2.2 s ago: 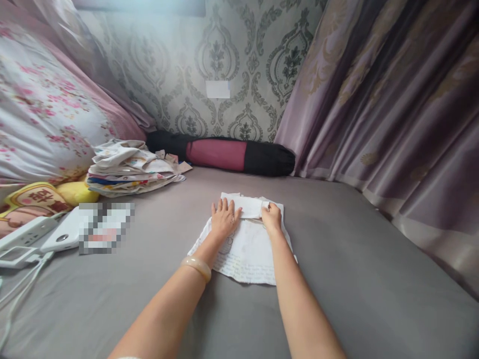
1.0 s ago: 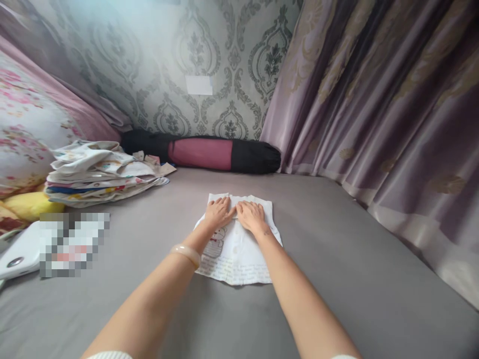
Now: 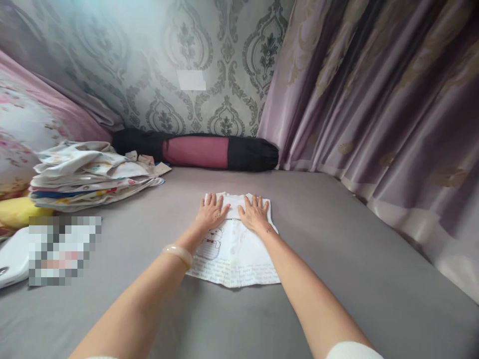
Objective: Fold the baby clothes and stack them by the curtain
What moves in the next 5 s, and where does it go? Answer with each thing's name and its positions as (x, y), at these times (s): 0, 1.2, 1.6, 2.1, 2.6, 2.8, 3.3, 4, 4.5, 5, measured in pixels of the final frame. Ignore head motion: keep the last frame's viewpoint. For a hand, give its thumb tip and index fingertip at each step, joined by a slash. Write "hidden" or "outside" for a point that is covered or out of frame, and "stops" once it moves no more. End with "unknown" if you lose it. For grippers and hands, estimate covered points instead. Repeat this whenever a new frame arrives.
white baby shirt with bear print: (235, 240) (234, 236) (234, 237) (234, 239) (234, 238) (234, 238) (235, 262) (237, 233) (236, 222) (237, 221)
left hand: (228, 207)/(222, 196) (201, 222)/(195, 224) (197, 241)/(188, 238) (183, 275)/(194, 254) (181, 262)/(202, 253) (185, 264)/(205, 259) (180, 289)/(199, 284) (198, 227)/(209, 221) (204, 215)/(214, 207) (206, 211)/(213, 206)
right hand: (240, 206)/(246, 196) (274, 228)/(274, 226) (276, 242)/(277, 235) (292, 283)/(275, 263) (286, 270)/(264, 261) (285, 269)/(261, 263) (302, 295)/(270, 289) (281, 237)/(262, 227) (270, 220)/(258, 211) (271, 216)/(260, 210)

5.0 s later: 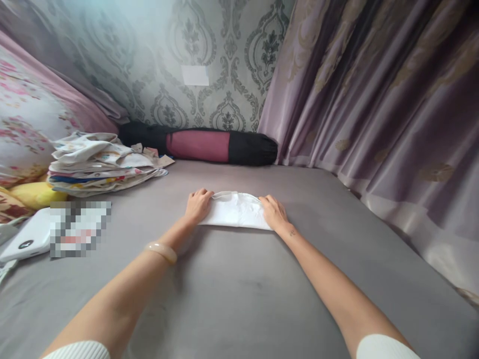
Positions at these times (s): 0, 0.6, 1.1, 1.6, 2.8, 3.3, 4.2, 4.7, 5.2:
left hand: (208, 200)/(214, 196) (206, 193)/(207, 191) (206, 191)/(202, 188) (233, 207)/(234, 200) (221, 207)/(218, 198) (215, 209)/(212, 198) (234, 217)/(234, 207) (233, 207)/(234, 198) (233, 208)/(234, 200)
right hand: (268, 206)/(258, 201) (270, 199)/(268, 196) (273, 195)/(272, 195) (236, 211)/(234, 199) (244, 208)/(249, 198) (260, 210)/(266, 200) (238, 216)/(237, 205) (238, 208)/(236, 198) (238, 209)/(235, 199)

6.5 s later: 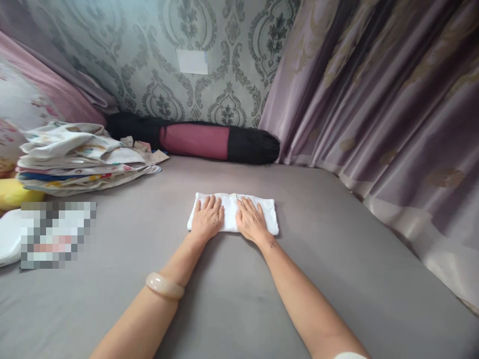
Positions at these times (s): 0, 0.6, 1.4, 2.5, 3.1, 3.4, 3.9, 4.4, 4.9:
left hand: (222, 208)/(220, 199) (218, 207)/(215, 199) (215, 208)/(210, 199) (211, 204)/(207, 196) (218, 210)/(216, 205) (220, 209)/(221, 203) (224, 213)/(223, 203) (207, 207)/(211, 202) (195, 199)/(201, 196)
right hand: (239, 212)/(237, 200) (246, 210)/(247, 199) (251, 209)/(256, 200) (260, 207)/(266, 198) (251, 209)/(252, 200) (239, 207)/(241, 197) (232, 209)/(232, 199) (219, 209)/(222, 198) (214, 209)/(218, 198)

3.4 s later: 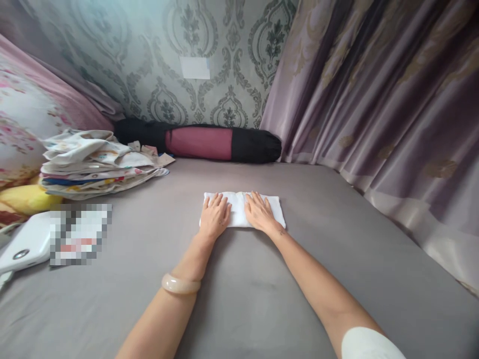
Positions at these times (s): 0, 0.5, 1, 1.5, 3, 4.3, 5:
left hand: (230, 207)/(229, 201) (232, 210)/(231, 201) (216, 206)/(220, 201) (205, 198)/(210, 195) (199, 195)/(204, 192) (228, 197)/(231, 199) (228, 199)/(227, 195)
right hand: (247, 204)/(247, 195) (240, 207)/(239, 197) (228, 207)/(229, 197) (223, 207)/(226, 197) (212, 205)/(214, 194) (257, 197)/(253, 192) (254, 198)/(255, 194)

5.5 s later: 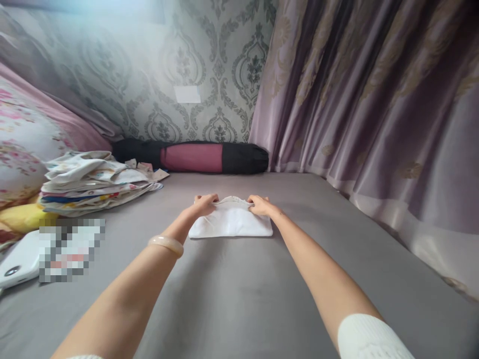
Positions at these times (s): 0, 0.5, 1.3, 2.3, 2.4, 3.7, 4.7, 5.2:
white baby shirt with bear print: (232, 218) (232, 215) (234, 206) (233, 227) stops
left hand: (213, 207)/(219, 204) (211, 203)/(211, 204) (205, 202)/(212, 201) (209, 236)/(212, 236) (215, 229)/(215, 230) (229, 221)/(228, 211) (224, 219)/(223, 211) (220, 217)/(218, 210)
right hand: (251, 208)/(247, 203) (257, 204)/(253, 202) (260, 204)/(255, 205) (261, 237)/(254, 239) (256, 230)/(251, 234) (234, 222)/(233, 210) unknown

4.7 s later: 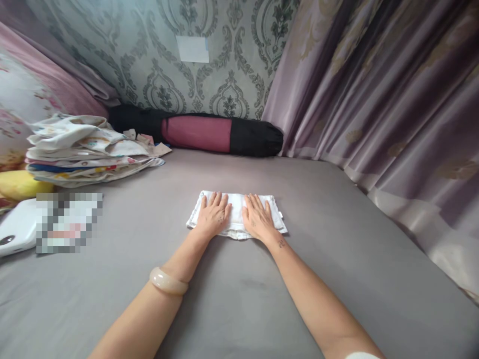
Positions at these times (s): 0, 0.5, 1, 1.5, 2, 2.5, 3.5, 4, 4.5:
left hand: (229, 205)/(228, 196) (225, 203)/(223, 194) (224, 203)/(221, 195) (218, 201)/(212, 192) (220, 200)/(219, 192) (235, 214)/(231, 199) (230, 212)/(233, 200) (201, 193)/(208, 189) (192, 193)/(195, 188)

